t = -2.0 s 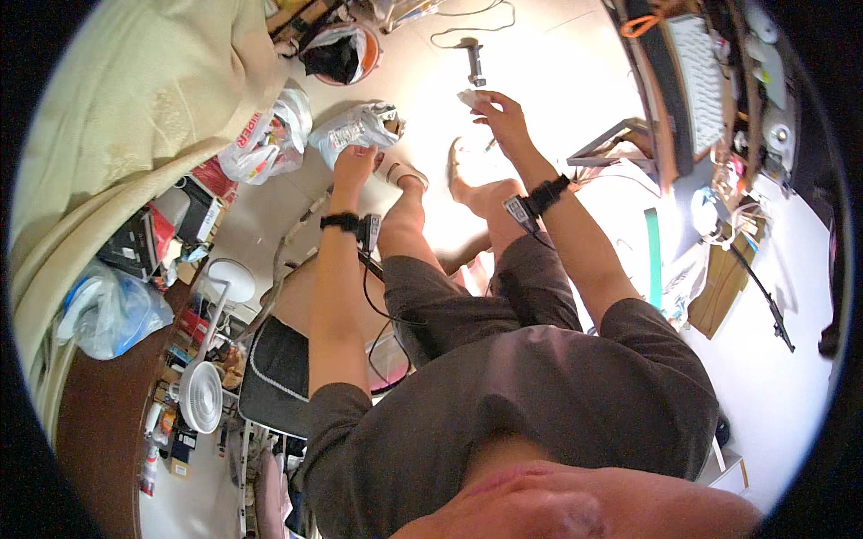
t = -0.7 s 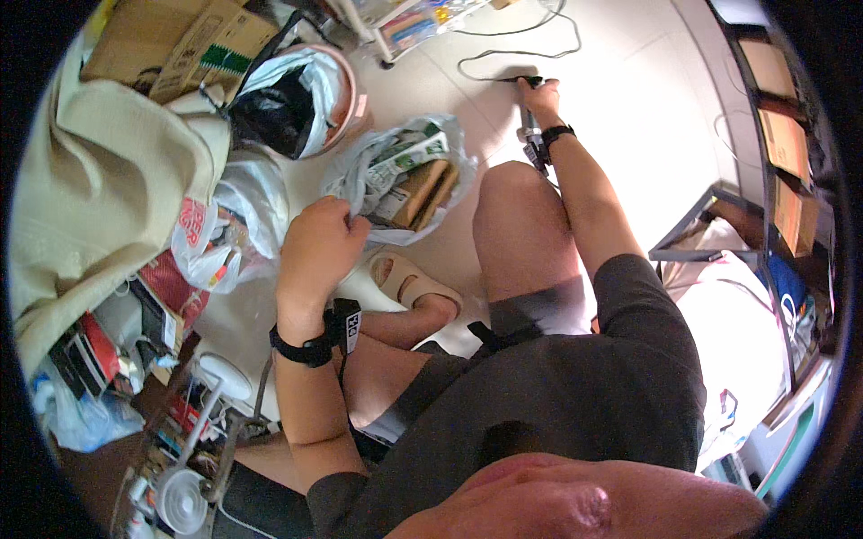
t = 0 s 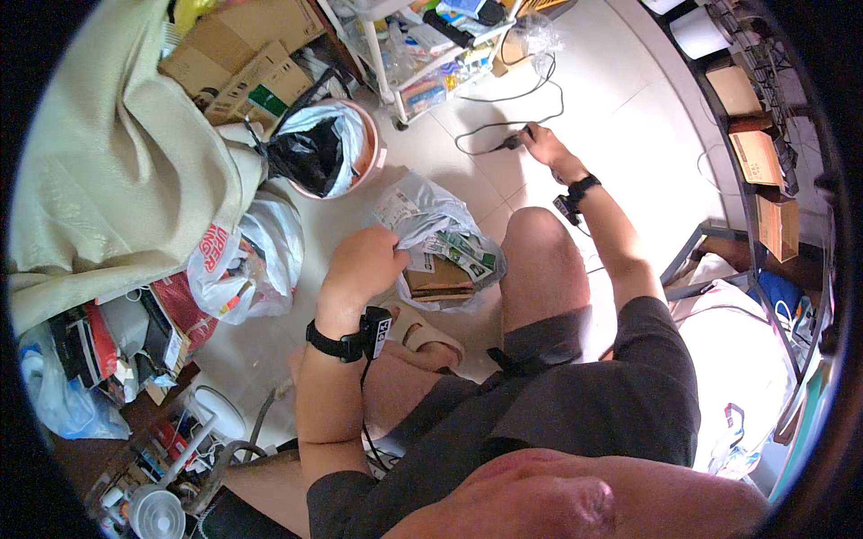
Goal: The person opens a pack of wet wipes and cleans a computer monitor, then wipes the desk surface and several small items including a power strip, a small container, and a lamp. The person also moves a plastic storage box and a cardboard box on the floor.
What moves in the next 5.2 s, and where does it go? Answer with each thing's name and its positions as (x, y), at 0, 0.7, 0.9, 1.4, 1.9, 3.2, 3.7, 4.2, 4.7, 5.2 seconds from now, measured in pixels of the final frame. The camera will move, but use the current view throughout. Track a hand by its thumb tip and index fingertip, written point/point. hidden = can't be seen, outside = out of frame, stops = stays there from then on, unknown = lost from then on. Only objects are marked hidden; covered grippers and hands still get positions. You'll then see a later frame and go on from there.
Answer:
gray plastic bag of packaging waste: (434, 243) (443, 320) (458, 296) (455, 256) (432, 273) (556, 289) (566, 227) (565, 234) (546, 249) (564, 253)
black plug with cable: (511, 141) (511, 141) (511, 141) (512, 151) outside hidden hidden hidden hidden hidden
clear plastic storage box of toiletries: hidden (608, 302) (608, 302) (608, 302) (608, 302) (597, 304) (587, 293) (590, 295) (589, 292) (591, 277)
left hand: (399, 254)/(386, 256) (394, 265)/(380, 265) (392, 270)/(380, 269) (396, 276)/(383, 275) (380, 265)/(365, 267) (395, 215)/(380, 209) (403, 197)/(389, 193) (401, 195)/(388, 193) (384, 201)/(370, 197) (411, 161)/(405, 166)
right hand: (516, 131)/(526, 134) outside outside (514, 154)/(510, 147) outside (597, 326)/(611, 326) (580, 314)/(580, 320) (576, 323)/(571, 328) (572, 317)/(562, 312) (585, 305)/(585, 309)

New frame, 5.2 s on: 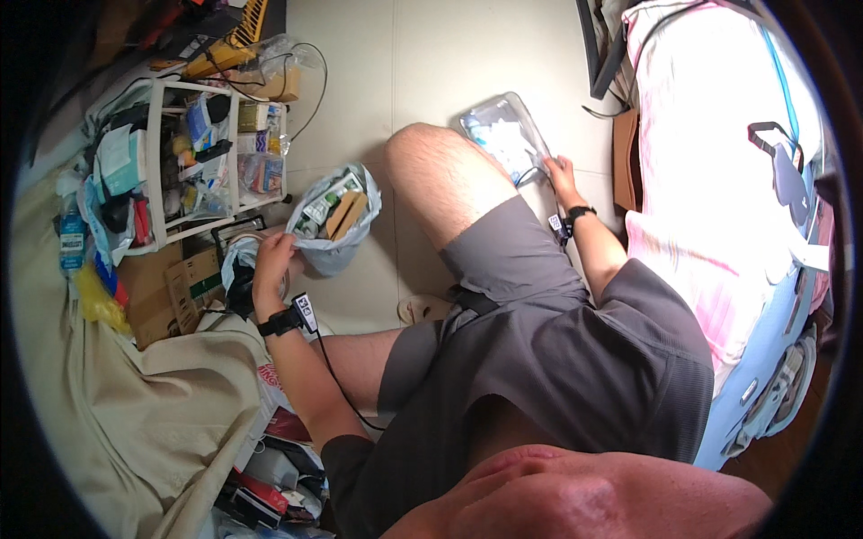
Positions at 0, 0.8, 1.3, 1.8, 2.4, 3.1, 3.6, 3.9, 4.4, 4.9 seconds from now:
gray plastic bag of packaging waste: (332, 218) (338, 148) stops
clear plastic storage box of toiletries: (506, 139) (502, 139) (518, 73) outside (344, 32) (408, 19) (455, 27) (440, 27) (421, 30) (413, 35)
left hand: (290, 235)/(295, 238) (491, 155)/(479, 150) (460, 86)/(458, 59) (378, 99)/(372, 83) (280, 106)/(302, 84) (340, 86)/(365, 74) (385, 83)/(408, 71) (370, 87)/(395, 76) (350, 97)/(376, 81) (349, 105)/(375, 87)
right hand: (544, 156)/(555, 156) (513, 135)/(522, 135) (561, 73)/(537, 72) (627, 3)/outside outside outside outside outside outside outside

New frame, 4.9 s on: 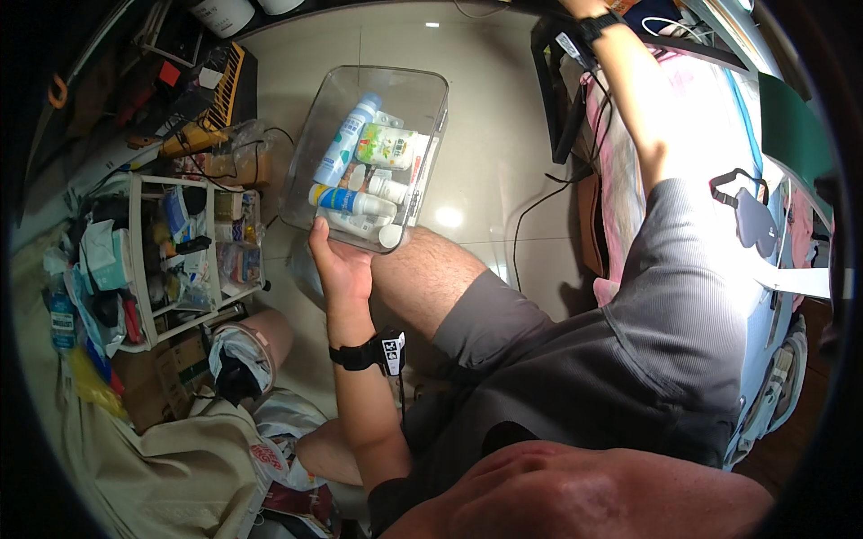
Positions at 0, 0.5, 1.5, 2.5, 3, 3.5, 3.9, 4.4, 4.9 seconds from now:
gray plastic bag of packaging waste: (302, 269) (302, 269) (302, 269) (289, 290) (267, 274) (280, 268) (213, 383) (213, 383) hidden
clear plastic storage box of toiletries: (367, 156) (367, 148) outside outside outside outside outside hidden hidden
left hand: (314, 216)/(338, 190) (315, 206)/(336, 182) (262, 312)/(272, 298) (320, 360)/(305, 353) (322, 372)/(307, 363) (325, 364)/(311, 355) (315, 400)/(320, 389) outside outside
right hand: (553, 37)/(546, 31) outside outside (338, 189)/(331, 185) (266, 186)/(266, 186) (282, 193)/(274, 181) (302, 335)/(295, 328) (242, 525)/(246, 512) outside

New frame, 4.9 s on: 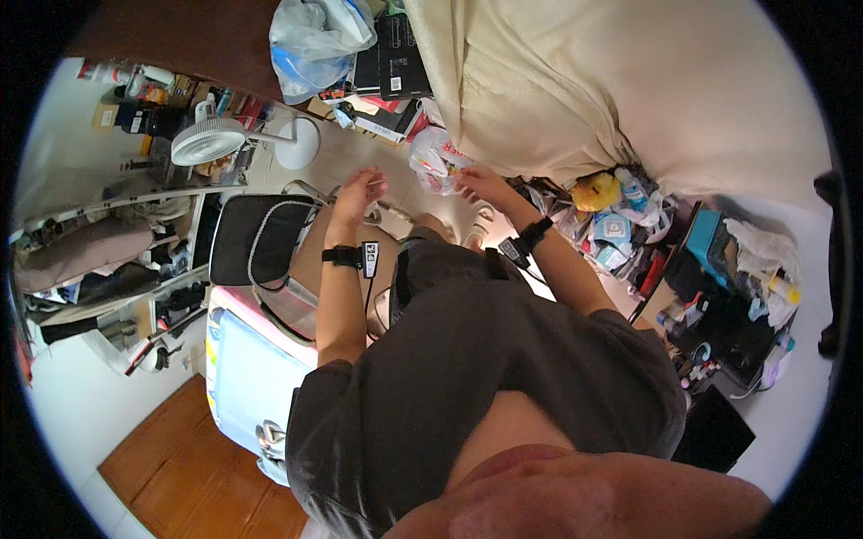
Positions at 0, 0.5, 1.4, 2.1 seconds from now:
long black cardboard box: (401, 57) (401, 57) (409, 56) (422, 82)
left hand: (366, 168)/(375, 169) (363, 118)/(372, 119) (404, 111)/(404, 106) (377, 122)/(371, 100)
right hand: (456, 178)/(455, 183) (415, 87)/(417, 93) (433, 10)/(456, 12) (476, 40)/(476, 58)

